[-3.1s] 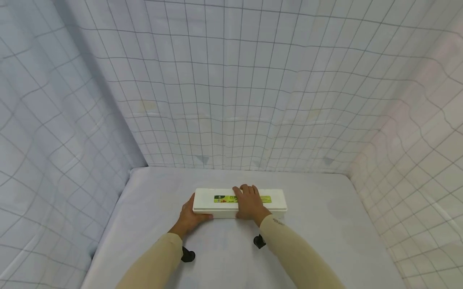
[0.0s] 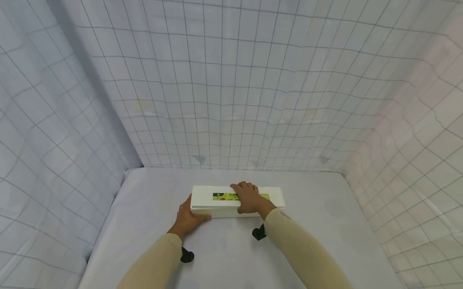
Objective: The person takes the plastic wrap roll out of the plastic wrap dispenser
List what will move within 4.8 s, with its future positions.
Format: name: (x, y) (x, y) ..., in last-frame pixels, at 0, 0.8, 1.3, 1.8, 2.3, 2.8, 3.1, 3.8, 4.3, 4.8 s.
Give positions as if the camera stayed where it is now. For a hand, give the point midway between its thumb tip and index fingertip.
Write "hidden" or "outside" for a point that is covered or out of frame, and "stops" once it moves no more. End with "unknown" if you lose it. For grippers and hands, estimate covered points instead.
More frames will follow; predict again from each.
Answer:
white dispenser lid with green label: (237, 197) (237, 200) (237, 199) (238, 200) (239, 198) (239, 196) (240, 194) (239, 193) (243, 194) (247, 196)

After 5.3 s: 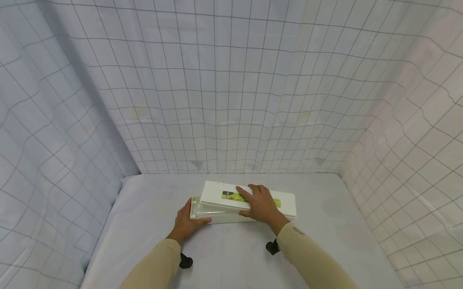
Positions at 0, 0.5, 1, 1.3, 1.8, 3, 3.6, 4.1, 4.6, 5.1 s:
white dispenser lid with green label: (248, 198) (252, 200) (254, 201) (260, 202) (265, 203) (282, 209) (296, 211) (305, 212) (314, 214) (322, 218)
right hand: (230, 201) (233, 201) (236, 202) (241, 201) (246, 201) (262, 206) (276, 207) (284, 206) (293, 207) (301, 210)

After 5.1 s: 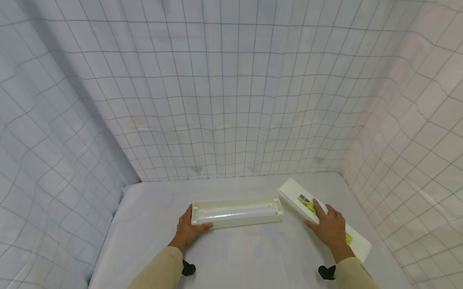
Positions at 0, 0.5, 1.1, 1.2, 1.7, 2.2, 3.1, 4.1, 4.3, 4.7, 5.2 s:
white dispenser lid with green label: (323, 218) (332, 219) (341, 225) (344, 226) (354, 234) stops
right hand: (302, 210) (310, 211) (319, 215) (321, 216) (330, 220) (332, 221) (333, 223) (326, 215) (321, 212) (312, 206) (293, 202)

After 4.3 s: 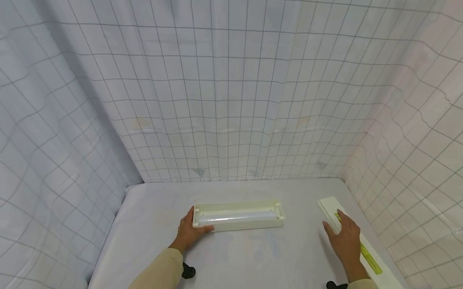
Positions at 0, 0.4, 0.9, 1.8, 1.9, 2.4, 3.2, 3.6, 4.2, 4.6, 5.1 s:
right hand: (324, 217) (314, 211) (295, 207) (271, 207) (270, 208) (262, 211) (256, 212) (254, 215) (250, 218) stops

